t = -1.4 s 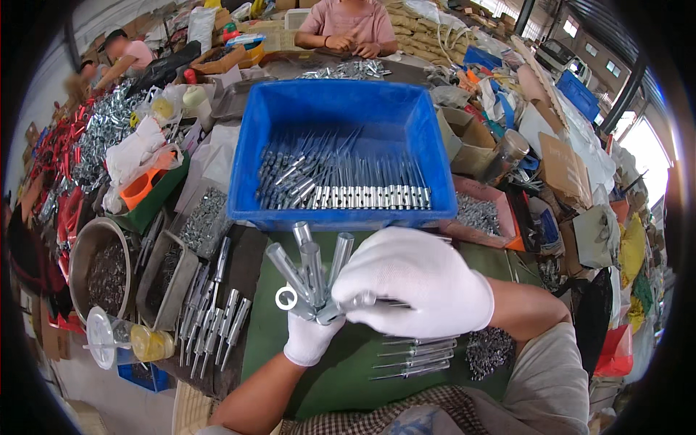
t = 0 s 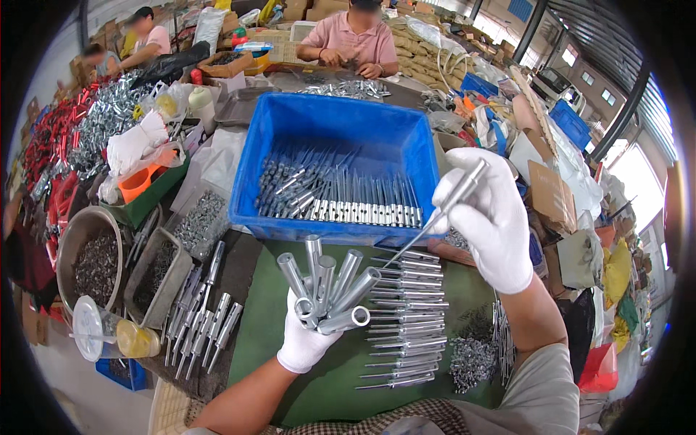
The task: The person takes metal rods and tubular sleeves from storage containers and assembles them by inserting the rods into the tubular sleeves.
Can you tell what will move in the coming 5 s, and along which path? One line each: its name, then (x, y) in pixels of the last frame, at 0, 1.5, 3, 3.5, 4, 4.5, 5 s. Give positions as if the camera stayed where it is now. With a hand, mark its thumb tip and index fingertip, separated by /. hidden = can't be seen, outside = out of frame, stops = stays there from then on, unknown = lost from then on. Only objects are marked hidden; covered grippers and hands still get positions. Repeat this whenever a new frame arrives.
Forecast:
bunch of tubular metal sleeves: (325, 294) (342, 313) (343, 294) (351, 292) (382, 328) (442, 425) (464, 407)
metal rod with thick end: hidden hidden (364, 270) (375, 291) (427, 350) (484, 432) hidden
left hand: (352, 318)/(319, 281) (360, 339)/(334, 295) (362, 318)/(332, 281) (370, 318)/(339, 281) (396, 356)/(377, 313) (425, 431)/(414, 400) (458, 429)/(445, 395)
right hand: (447, 213)/(446, 161) (406, 207)/(394, 203) (363, 293)/(340, 252) (362, 315)/(357, 289) (409, 369)/(407, 346) outside outside/(553, 364)

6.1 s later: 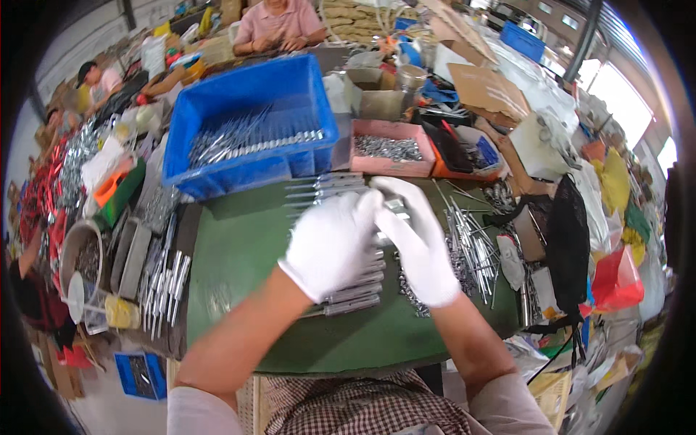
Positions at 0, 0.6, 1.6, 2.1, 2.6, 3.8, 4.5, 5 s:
bunch of tubular metal sleeves: (383, 215) (355, 205) hidden hidden hidden hidden hidden hidden
bunch of tubular metal sleeves: hidden hidden hidden hidden hidden hidden (521, 422) (539, 431)
left hand: (373, 242)/(375, 207) (364, 231)/(351, 176) (360, 336)/(380, 301) (359, 381)/(364, 357) (400, 388)/(419, 375) (369, 378)/(374, 363) (393, 376)/(402, 364) (410, 385)/(427, 376)
right hand: (384, 219)/(384, 191) (375, 182)/(364, 178) (380, 216)/(390, 189) (514, 402)/(518, 395) (513, 401)/(525, 405) (507, 404)/(525, 399) (512, 424)/(526, 419) (527, 432)/(540, 428)

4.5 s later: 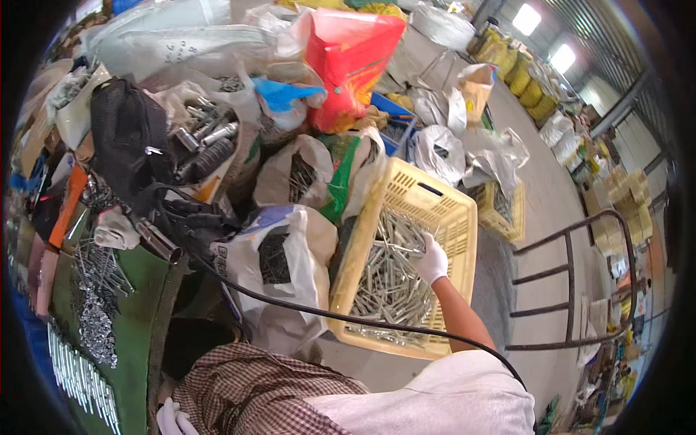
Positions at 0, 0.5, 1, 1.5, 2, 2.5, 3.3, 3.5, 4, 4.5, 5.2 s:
bunch of tubular metal sleeves: (421, 247) (449, 238) (463, 242) (437, 263) (369, 309) (282, 388) (161, 411) (242, 396) hidden hidden (217, 434)
left hand: (179, 413)/(170, 400) (193, 407)/(187, 392) (201, 411)/(201, 396) (275, 362)/(269, 327) (315, 363)/(313, 358) (278, 389)/(268, 379) (167, 408)/(160, 400) (217, 372)/(243, 370) (295, 375)/(288, 358) (297, 381)/(298, 370) (204, 424)/(210, 421)
right hand: (414, 259)/(423, 239) (436, 253)/(446, 234) (452, 244)/(456, 234) (442, 261)/(437, 239) (416, 263)/(416, 252) (298, 407)/(293, 389) (287, 377)/(276, 372) (240, 415)/(216, 407) (323, 311)/(311, 295) (361, 261)/(349, 246) (382, 255)/(368, 242)

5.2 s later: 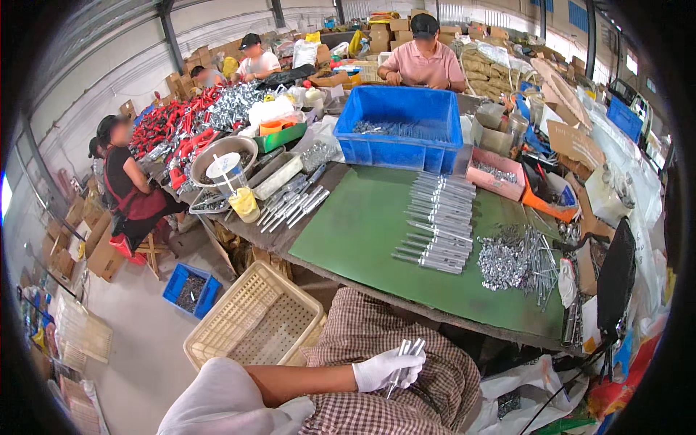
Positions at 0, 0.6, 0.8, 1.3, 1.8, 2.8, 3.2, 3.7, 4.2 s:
bunch of tubular metal sleeves: (405, 365) (442, 375) (456, 387) (434, 405) (441, 397) (443, 388) stops
small handful of metal sleeves: hidden hidden outside (460, 409) (498, 390) hidden hidden hidden hidden
left hand: (422, 359)/(421, 362) (466, 371)/(467, 375) (476, 383)/(478, 384) (459, 378)/(462, 402) (449, 400)/(467, 400) (456, 386)/(468, 375) (458, 388)/(468, 379) (459, 388)/(467, 379) (463, 392)/(470, 382)

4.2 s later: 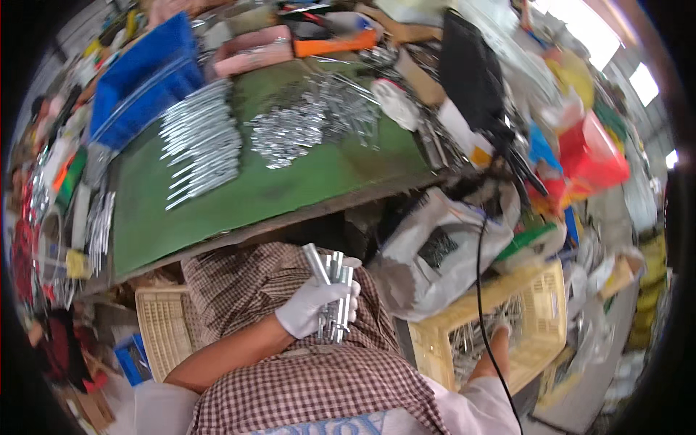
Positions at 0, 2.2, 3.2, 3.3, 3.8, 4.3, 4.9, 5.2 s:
bunch of tubular metal sleeves: (334, 291) (133, 236) (119, 154) (118, 160) (132, 191) (118, 174) (119, 151) (135, 149)
left hand: (349, 288)/(355, 266) (156, 216)/(150, 190) (138, 161)/(106, 158) (135, 167)/(105, 164) (139, 189)/(127, 189) (108, 186)/(115, 170) (113, 155)/(116, 156) (124, 158)/(126, 155)
right hand: (486, 314)/(491, 309) (110, 241)/(98, 221) (156, 32)/(161, 31) (180, 42)/(184, 40) (196, 48)/(199, 49) (187, 57)/(177, 68) (176, 55)/(175, 58) (106, 39)/(115, 25)

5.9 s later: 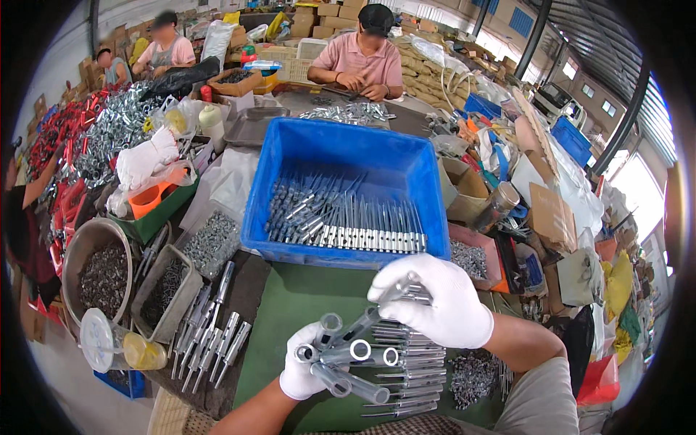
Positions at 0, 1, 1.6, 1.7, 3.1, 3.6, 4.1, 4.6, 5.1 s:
bunch of tubular metal sleeves: (343, 353) (365, 395) (351, 371) (350, 369) (377, 380) (383, 393) (382, 390) (376, 381) (379, 375)
metal rod with thick end: (394, 294) (423, 342) hidden hidden hidden hidden hidden hidden hidden
metal rod with thick end: hidden hidden (410, 217) (413, 216) (415, 341) (418, 350) (386, 356) hidden hidden
left hand: (328, 342)/(333, 343) (323, 359)/(341, 365) (350, 371)/(342, 353) (351, 369)/(341, 350) (365, 379)/(357, 342) (368, 390)/(367, 353) (365, 392)/(368, 355) (366, 391)/(358, 353) (361, 386)/(358, 351)
right hand: (382, 311)/(376, 284) (411, 367)/(396, 342) (420, 241)/(416, 242) (420, 240)/(416, 241) (396, 350)/(386, 340) (411, 365)/(390, 360) (397, 369)/(371, 349) (327, 183)/(324, 182) (306, 185)/(294, 183)

